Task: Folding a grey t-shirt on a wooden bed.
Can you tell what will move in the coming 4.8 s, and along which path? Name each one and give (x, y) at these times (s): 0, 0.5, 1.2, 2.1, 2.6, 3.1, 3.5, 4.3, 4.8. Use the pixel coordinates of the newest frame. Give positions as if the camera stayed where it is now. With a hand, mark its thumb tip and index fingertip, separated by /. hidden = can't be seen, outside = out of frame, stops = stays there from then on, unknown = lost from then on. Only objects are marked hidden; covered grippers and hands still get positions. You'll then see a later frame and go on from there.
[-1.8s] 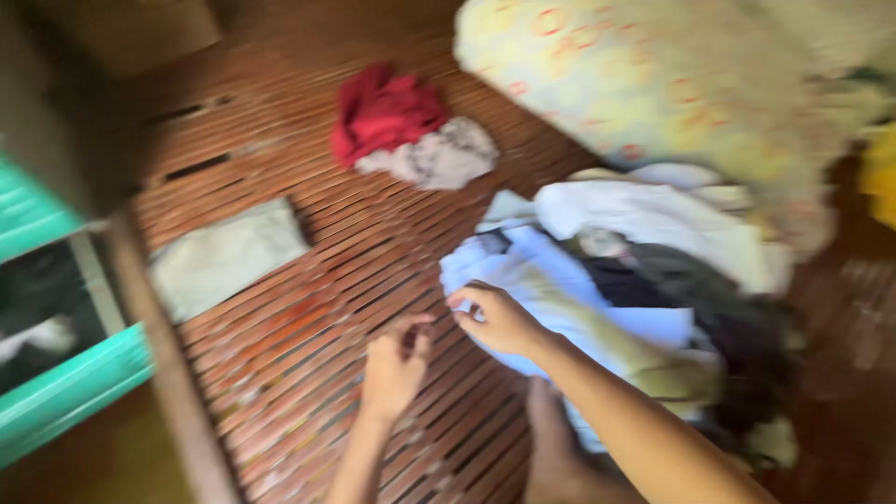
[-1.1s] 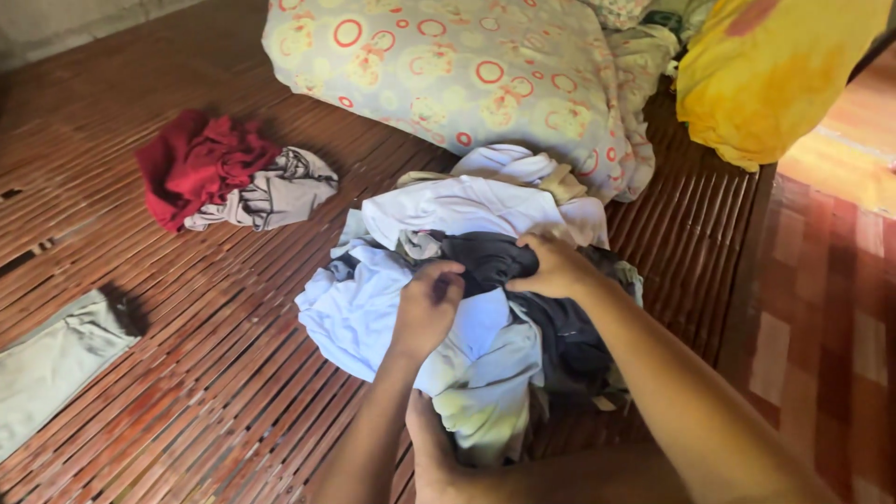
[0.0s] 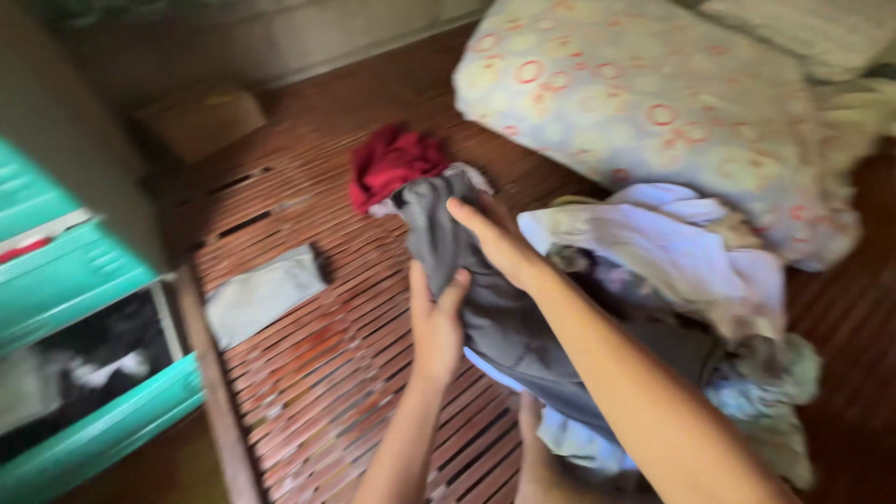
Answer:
grey t-shirt: (504, 308) (301, 403) (320, 427) (336, 459) (325, 445) (310, 433) (336, 429) (336, 427) (287, 410)
left hand: (464, 272)/(439, 234) (249, 348)/(251, 323) (275, 434)/(272, 427) (304, 448)/(298, 445) (288, 403)/(288, 401) (215, 412)/(209, 414) (258, 429)/(258, 427) (258, 413)/(256, 417) (125, 401)/(119, 403)
right hand: (454, 203)/(444, 201) (301, 332)/(309, 338) (339, 375)/(329, 391) (361, 448)/(349, 444) (371, 387)/(351, 354) (371, 363)/(376, 355) (400, 367)/(406, 346) (425, 383)/(437, 334) (419, 318)/(417, 306)

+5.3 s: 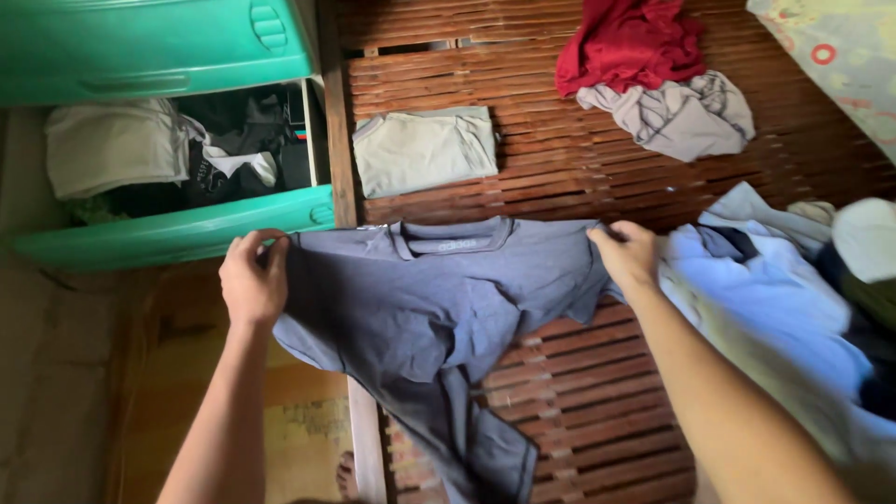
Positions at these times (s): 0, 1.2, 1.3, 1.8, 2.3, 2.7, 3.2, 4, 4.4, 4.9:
grey t-shirt: (434, 315) (439, 296) (439, 296) (443, 307) (430, 297) (458, 317) (454, 324) (445, 316) (456, 330) (444, 319)
left hand: (284, 240)/(280, 236) (510, 372)/(511, 360) (524, 388)/(523, 372) (492, 393)/(475, 373) (499, 392)/(499, 372) (539, 437)/(542, 413) (463, 401)/(459, 383) (380, 379)/(360, 375) (364, 392)/(359, 387) (343, 390)/(321, 384)
right hand: (590, 231)/(601, 234) (542, 322)/(549, 317) (544, 338)/(551, 332) (555, 387)/(555, 380) (518, 342)/(512, 336) (544, 328)/(543, 334) (559, 341)/(557, 337) (502, 306)/(517, 301) (528, 325)/(539, 309) (522, 325)/(523, 335)

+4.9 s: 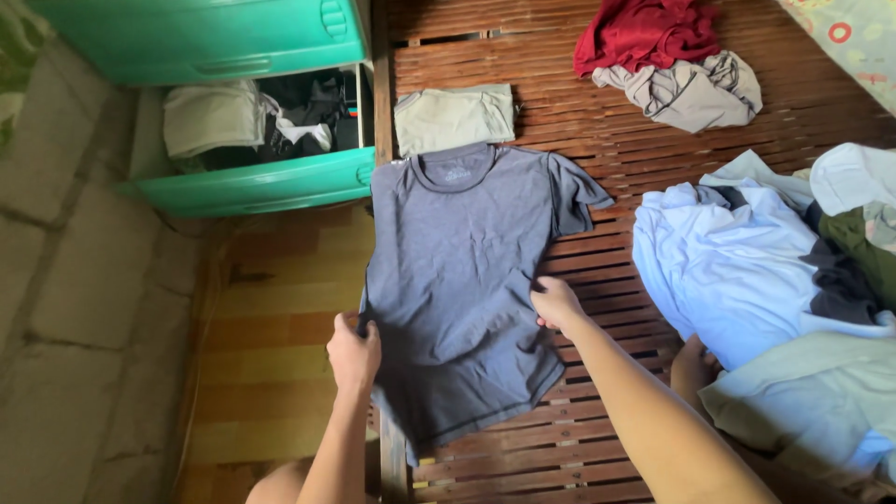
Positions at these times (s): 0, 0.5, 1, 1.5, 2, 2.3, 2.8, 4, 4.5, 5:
grey t-shirt: (459, 280) (453, 284) (449, 281) (445, 283) (451, 281) (474, 281) (478, 293) (489, 264) (500, 285) (492, 270)
left hand: (371, 321)/(354, 316) (418, 324)/(404, 304) (543, 351)/(520, 339) (527, 348)/(522, 352) (519, 363)/(515, 353) (529, 376)/(522, 369) (574, 402)/(573, 384) (385, 175)/(384, 174) (443, 199)/(444, 186) (482, 231)/(479, 200)
right hand: (526, 286)/(527, 297) (496, 282)/(497, 272) (517, 303)/(510, 293) (523, 295)/(530, 296) (522, 288)/(523, 283) (580, 276)/(571, 279) (607, 302)/(620, 314) (544, 188)/(547, 163) (617, 182)/(628, 181) (631, 180)/(646, 165)

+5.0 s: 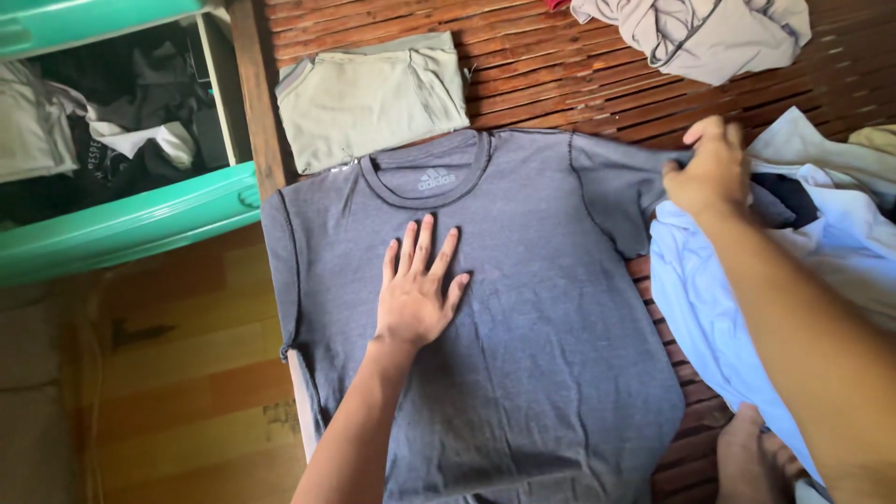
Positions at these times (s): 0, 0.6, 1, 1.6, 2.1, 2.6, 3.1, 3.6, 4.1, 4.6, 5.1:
grey t-shirt: (483, 322) (481, 315) (478, 357) (497, 386) (505, 362) (507, 357) (520, 429) (539, 420) (518, 354) (510, 311) (477, 288)
left hand: (464, 277)/(453, 228) (378, 215)/(331, 179) (468, 358)/(444, 310) (390, 451)/(347, 416) outside (406, 491)/(395, 476) outside outside (304, 460)/(295, 450) (257, 333)/(261, 323) (289, 257)/(270, 244)
right hand: (668, 161)/(692, 137) (534, 189)/(546, 149) (508, 342)/(504, 297) (554, 415)/(563, 377) outside outside outside outside/(569, 478) (755, 382)/(746, 345) (740, 228)/(739, 229) (648, 174)/(649, 171)

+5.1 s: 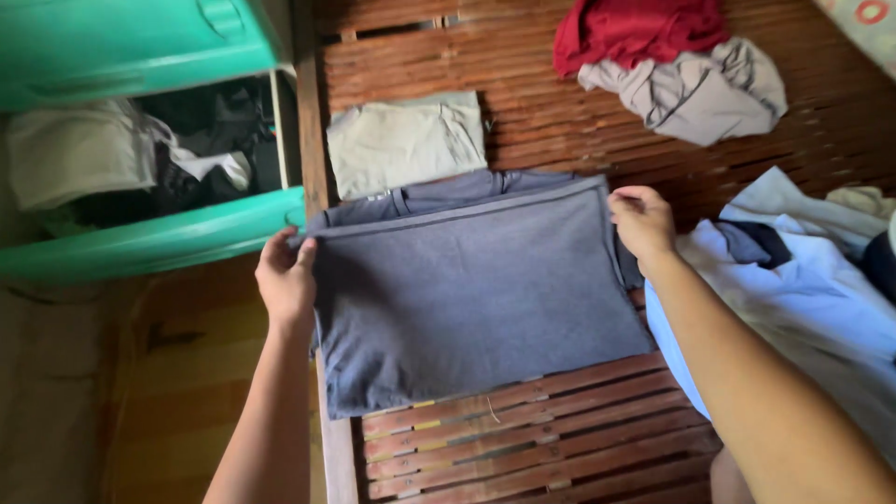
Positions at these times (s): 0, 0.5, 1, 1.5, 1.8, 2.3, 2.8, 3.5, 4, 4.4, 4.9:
grey t-shirt: (469, 287) (465, 279) (473, 270) (475, 304) (475, 326) (468, 330) (460, 331) (468, 372) (455, 382) (460, 381) (468, 384)
left hand: (313, 242)/(298, 231) (324, 329)/(311, 322) (315, 353)/(314, 361) (327, 397)/(309, 396) (327, 432)/(313, 422) (449, 376)/(435, 335) (371, 377)/(345, 338) (363, 402)/(338, 368) (380, 309)/(370, 280) (380, 301)/(353, 263) (303, 339)/(289, 333)
right hand: (616, 194)/(617, 193) (599, 282)/(617, 264) (637, 293)/(645, 291) (647, 329)/(658, 338) (647, 356)/(658, 361) (521, 362)/(519, 315) (516, 368)/(513, 318) (532, 385)/(542, 339) (490, 298)/(497, 263) (486, 296)/(489, 252) (575, 287)/(590, 264)

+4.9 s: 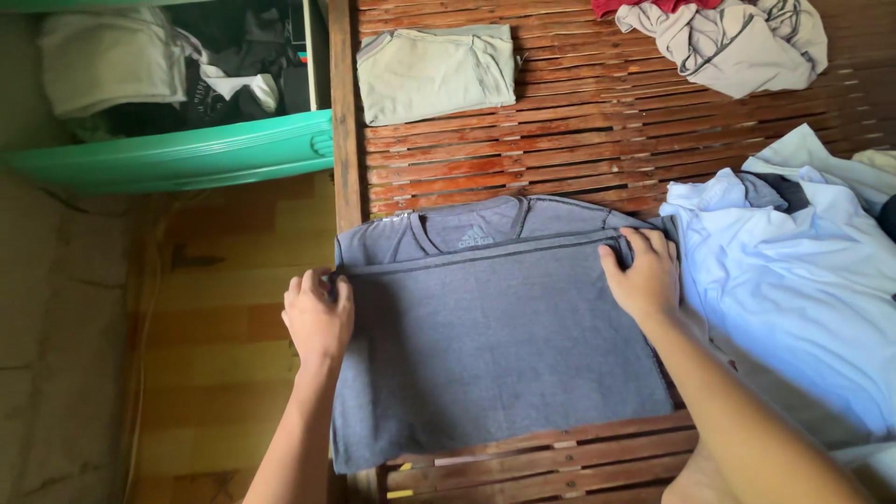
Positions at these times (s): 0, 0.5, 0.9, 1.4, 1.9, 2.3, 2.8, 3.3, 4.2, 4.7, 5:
grey t-shirt: (493, 333) (499, 334) (496, 334) (488, 320) (486, 303) (483, 297) (485, 304) (491, 308) (487, 246) (490, 250) (497, 252)
left hand: (342, 279)/(329, 272) (351, 290)/(325, 283) (345, 289)/(332, 292) (316, 250)/(313, 250) (335, 223)/(318, 225) (468, 252)/(462, 213) (446, 258)/(427, 218) (380, 271)/(344, 238) (442, 245)/(421, 205) (386, 283)/(361, 241) (357, 315)/(330, 297)
right hand: (606, 248)/(624, 227) (612, 251)/(630, 247) (609, 247)/(628, 239) (638, 207)/(646, 210) (604, 193)/(611, 197) (481, 258)/(477, 225) (543, 251)/(551, 210) (591, 274)/(607, 237) (557, 244)/(570, 201) (588, 267)/(597, 230) (653, 323)/(672, 305)

